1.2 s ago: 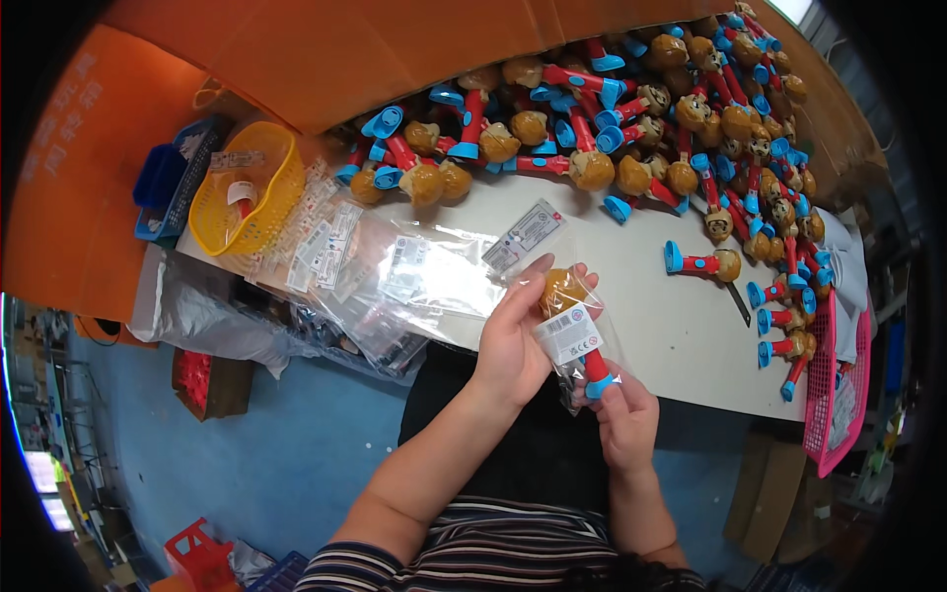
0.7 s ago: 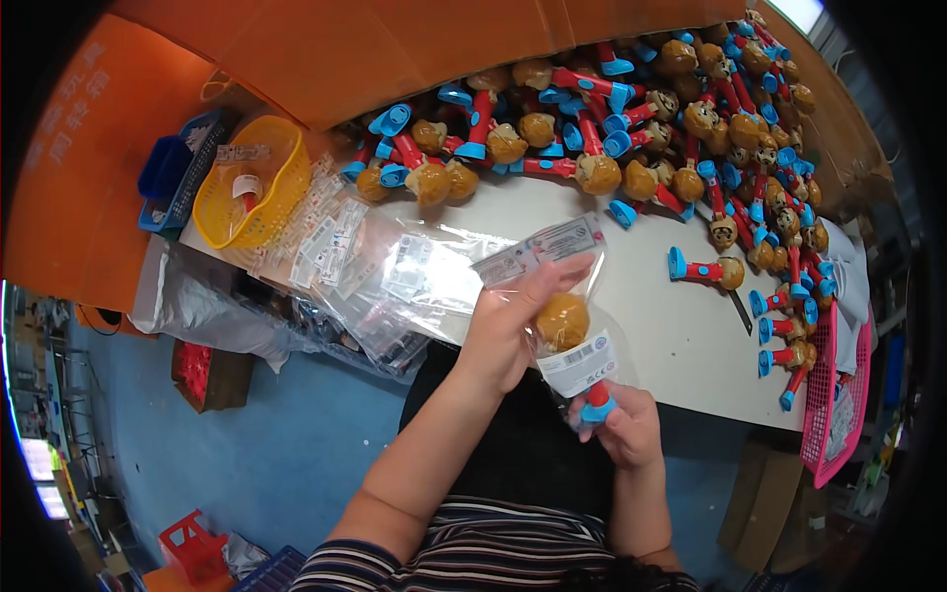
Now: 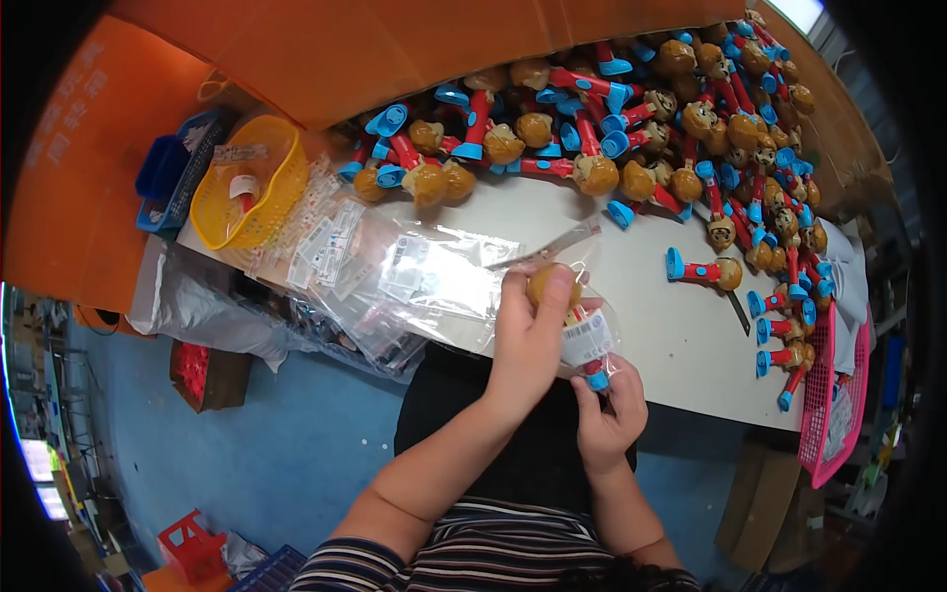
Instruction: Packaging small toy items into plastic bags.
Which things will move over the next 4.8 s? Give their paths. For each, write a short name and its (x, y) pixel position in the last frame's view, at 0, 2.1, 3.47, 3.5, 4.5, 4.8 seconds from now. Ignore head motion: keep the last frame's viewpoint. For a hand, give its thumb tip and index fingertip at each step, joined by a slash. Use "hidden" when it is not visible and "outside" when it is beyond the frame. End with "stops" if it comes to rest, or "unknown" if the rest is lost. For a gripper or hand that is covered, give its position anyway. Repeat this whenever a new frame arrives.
red and blue toy figure with brown head: (706, 271) (706, 271) (706, 271) (706, 271) (696, 271) (611, 322)
clear plastic bag with label: (436, 275) (436, 275) (468, 275) (472, 276) (483, 289) (477, 282)
left hand: (553, 268)/(553, 260) (244, 306)/(243, 302) (491, 315)/(486, 298) (501, 316)/(493, 296) (512, 333)/(518, 324) (523, 331)/(527, 318)
right hand: (572, 386)/(600, 354) (607, 370)/(595, 357) (539, 302)/(545, 281) (538, 300)/(546, 281) (681, 265)/(689, 292) (645, 348)/(648, 332)

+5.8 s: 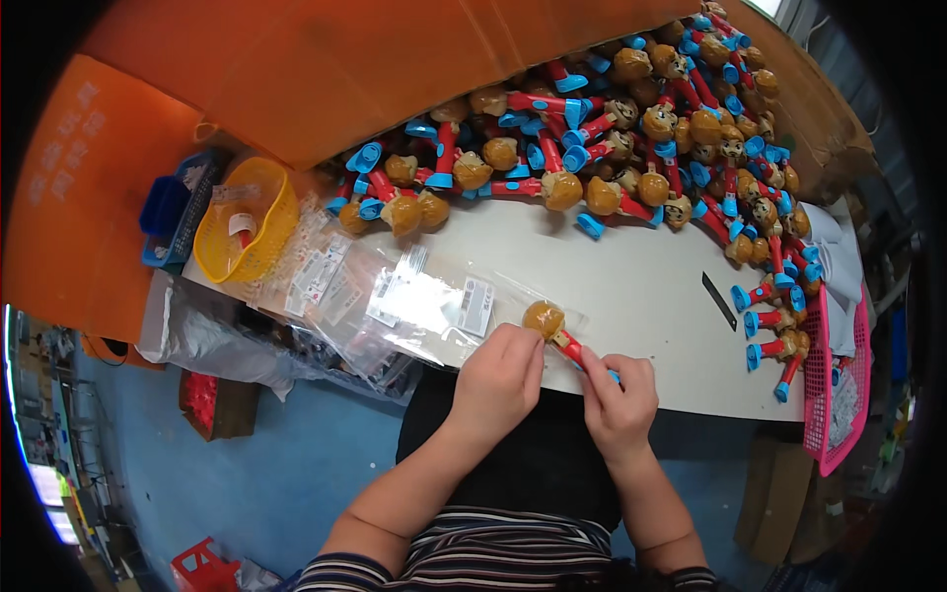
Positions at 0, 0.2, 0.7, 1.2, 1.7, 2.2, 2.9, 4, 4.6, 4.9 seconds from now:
red and blue toy figure with brown head: (565, 340) (557, 353) (528, 347) (521, 345) (512, 314) (502, 301) (506, 302) (511, 293) (510, 295) (497, 306)
clear plastic bag with label: (476, 306) (489, 296) (489, 300) (485, 306) (500, 307) (500, 297) (505, 296) (511, 288) (510, 292) (495, 299)
left hand: (537, 341)/(536, 335) (551, 344)/(553, 338) (542, 361)/(541, 352) (542, 363)/(542, 354) (546, 380)/(549, 366) (526, 387)/(525, 375) (562, 386)/(567, 372) (237, 209)/(232, 211) (503, 384)/(521, 368) (492, 391)/(499, 376)
right hand: (590, 376)/(583, 353) (584, 377)/(580, 356) (561, 405)/(582, 376) (553, 393)/(570, 372) (554, 363)/(577, 345) (567, 362)/(572, 350) (570, 357)/(569, 356) (576, 348)/(580, 345) (578, 355)/(581, 347) (580, 384)/(578, 351)

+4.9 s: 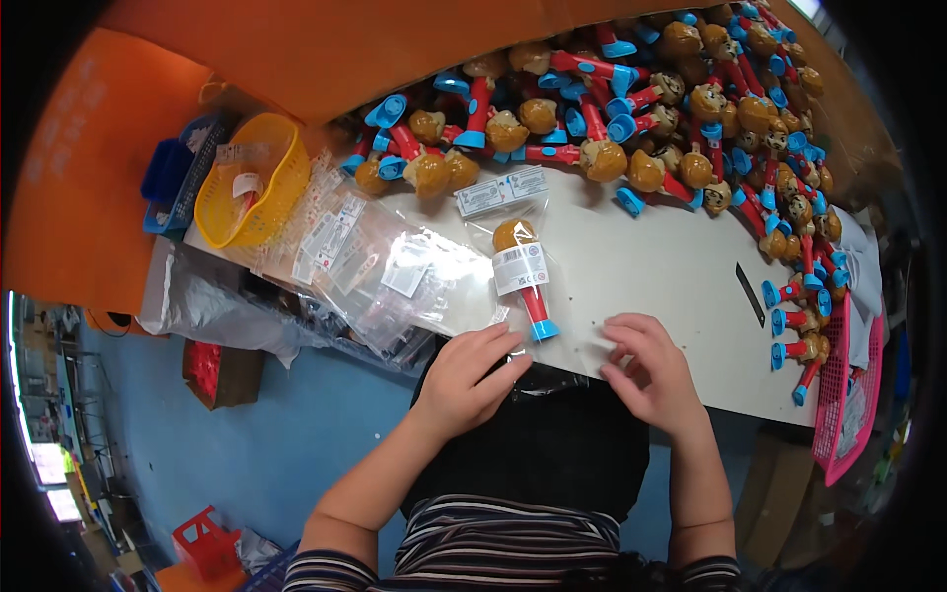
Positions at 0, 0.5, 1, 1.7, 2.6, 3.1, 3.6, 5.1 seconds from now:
red and blue toy figure with brown head: (527, 281) (530, 283) (548, 290) (541, 290) (540, 291) (543, 292) (547, 292) (544, 393)
clear plastic bag with label: (522, 272) (529, 280) (544, 279) (537, 280) (538, 277) (540, 281) (547, 277) (541, 382)
left hand: (514, 372)/(525, 357) (504, 379)/(521, 366) (513, 379)/(519, 369) (515, 371)/(517, 371) (501, 377)/(505, 372) (503, 367)/(504, 366) (509, 353)/(495, 322) (528, 462)/(514, 408)
right hand: (607, 370)/(609, 335) (587, 365)/(570, 365) (597, 364)/(598, 357) (592, 374)/(592, 367) (579, 369)/(586, 361) (577, 355)/(590, 357) (581, 335)/(570, 339) (550, 413)/(548, 353)

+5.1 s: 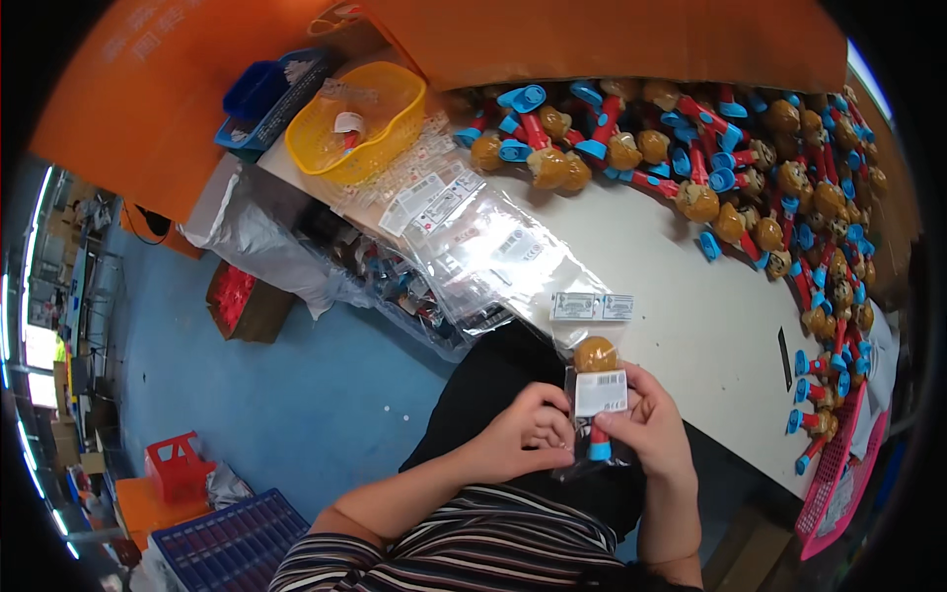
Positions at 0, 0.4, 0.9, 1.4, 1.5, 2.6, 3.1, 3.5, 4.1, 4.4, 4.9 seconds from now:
red and blue toy figure with brown head: (598, 398) (434, 405) hidden hidden hidden hidden hidden hidden hidden hidden hidden
clear plastic bag with label: (598, 388) (424, 392) hidden hidden hidden hidden hidden hidden hidden hidden hidden
bagged red and blue toy figure: (349, 124) (349, 124) (349, 124) (235, 105) (227, 208) hidden hidden hidden hidden hidden hidden
clear plastic bag with label: (518, 259) (518, 259) (518, 259) (518, 259) (518, 259) (518, 259) (539, 270) (545, 280) (594, 270) stops
red and blue toy figure with brown head: hidden hidden hidden hidden hidden hidden hidden hidden hidden (770, 230) (739, 358)
left hand: (566, 461)/(566, 407) (434, 396)/(420, 364) (296, 171)/(273, 167) (266, 125)/(241, 125) (242, 205)/(231, 207) (404, 275)/(383, 244) (559, 375)/(574, 329) (552, 374)/(559, 338) (580, 342)/(587, 336) (598, 352)/(603, 348) (606, 351)/(611, 348)
right hand: (602, 418)/(608, 363) (482, 441)/(489, 380) (655, 394)/(653, 376) (666, 381)/(659, 371) (667, 376)/(659, 368) (680, 386)/(673, 377) (587, 393)/(575, 381) (567, 357)/(551, 358) (748, 295)/(749, 300) (752, 226)/(775, 229) (768, 373)/(757, 369)

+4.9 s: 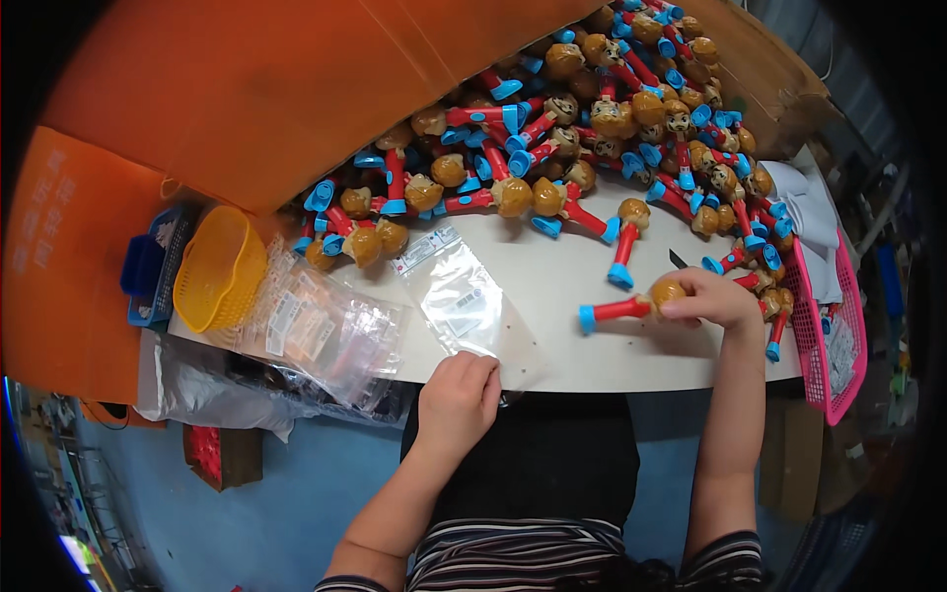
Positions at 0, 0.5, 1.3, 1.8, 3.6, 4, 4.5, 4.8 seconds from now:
clear plastic bag with label: (463, 303) (466, 302) (473, 299) (501, 287) (485, 321) (478, 330) (467, 334) (452, 334)
red and blue toy figure with brown head: (633, 308) (629, 293) (567, 373) (558, 376) (534, 363) (512, 357) (480, 339) (464, 337)
left hand: (495, 371)/(495, 367) (501, 372)/(501, 365) (522, 358)/(520, 351) (521, 356)/(519, 344) (542, 386)/(538, 377) (543, 391)/(539, 381) (536, 400)/(532, 386) (520, 400)/(514, 379)
right hand: (669, 307)/(661, 306) (610, 324)/(642, 329) (591, 395)/(595, 377) (586, 385)/(582, 381) (559, 397)/(583, 375) (548, 401)/(565, 390) (532, 411)/(537, 409) (528, 414)/(516, 394)

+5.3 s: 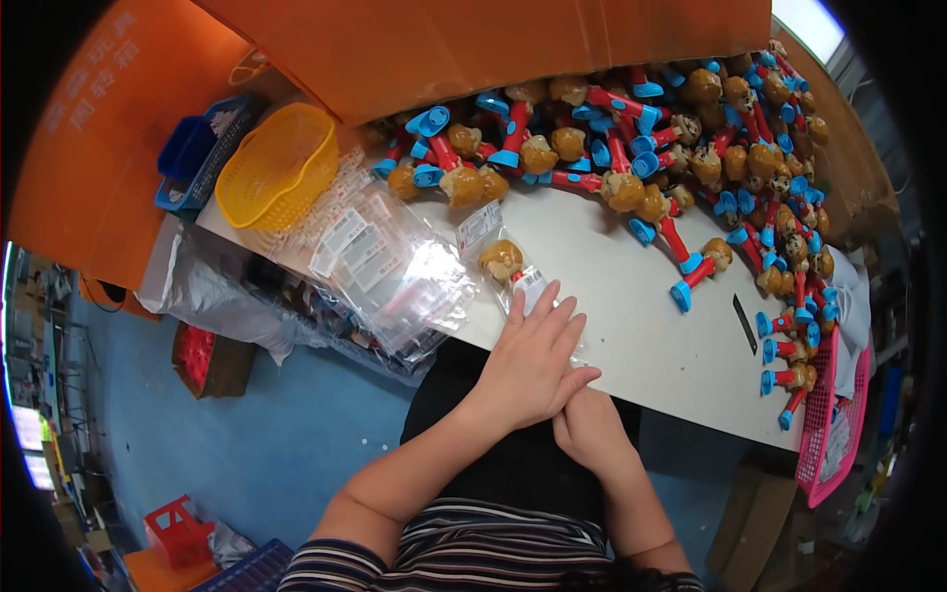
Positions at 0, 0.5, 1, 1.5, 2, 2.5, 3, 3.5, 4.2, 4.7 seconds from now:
clear plastic bag with label: (518, 289) (508, 289) (540, 296) (555, 305) (590, 311) (584, 317) (558, 316) (547, 303) (536, 305) (538, 304)
red and blue toy figure with brown head: (524, 289) (525, 292) (552, 308) (567, 319) (603, 329) (592, 333) (563, 321) (550, 307) (540, 313) (542, 313)
left hand: (589, 374)/(581, 317) (494, 250)/(407, 212) (512, 249)/(456, 222) (568, 276)/(530, 249) (571, 309)/(509, 236) (607, 325)/(606, 291) (560, 302)/(584, 294) (553, 309)/(545, 303) (588, 415)/(592, 397) (584, 411)/(590, 398)
right hand: (559, 400)/(550, 362) (572, 393)/(571, 377) (560, 366)/(573, 340) (574, 377)/(599, 352) (599, 384)/(617, 356) (601, 393)/(618, 372) (615, 398)/(655, 359) (593, 364)/(595, 347) (603, 391)/(599, 366) (600, 391)/(598, 372)

